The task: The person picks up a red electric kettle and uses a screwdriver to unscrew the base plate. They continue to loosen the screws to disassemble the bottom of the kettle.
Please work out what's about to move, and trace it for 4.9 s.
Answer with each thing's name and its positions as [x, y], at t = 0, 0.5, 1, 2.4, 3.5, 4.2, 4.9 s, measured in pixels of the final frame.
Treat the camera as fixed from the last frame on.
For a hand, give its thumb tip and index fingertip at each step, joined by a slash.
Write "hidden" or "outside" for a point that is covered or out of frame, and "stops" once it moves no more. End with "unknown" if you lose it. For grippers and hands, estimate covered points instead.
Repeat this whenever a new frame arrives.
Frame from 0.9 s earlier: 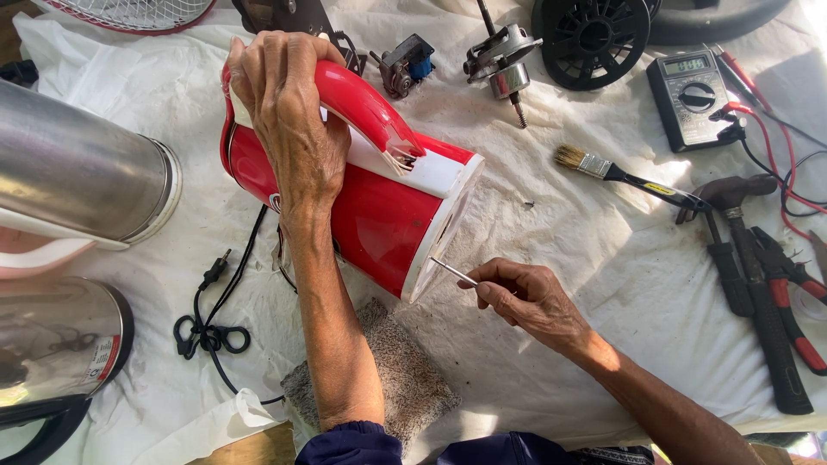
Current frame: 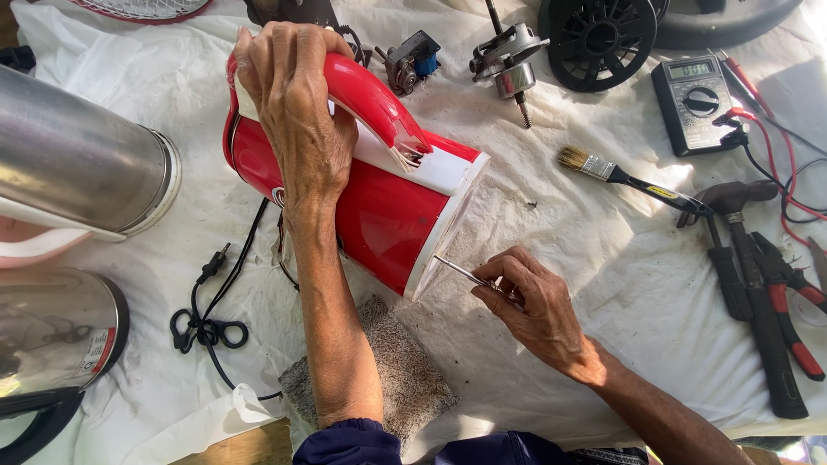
red electric kettle: [363, 180] [361, 178] [352, 193] [355, 189] [358, 187] stops

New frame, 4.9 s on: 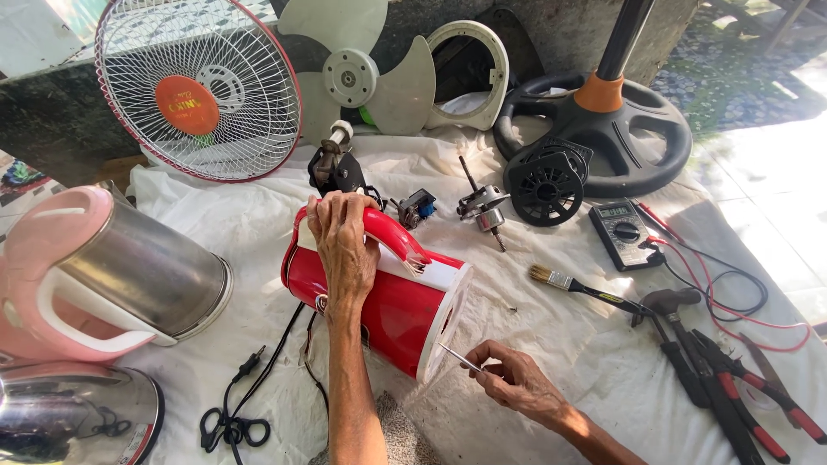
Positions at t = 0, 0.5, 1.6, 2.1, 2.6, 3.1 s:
right hand: [480, 376]/[467, 372] [478, 378]/[470, 367] [482, 367]/[470, 365] [473, 375]/[472, 363] [476, 364]/[479, 356] [479, 361]/[484, 355]

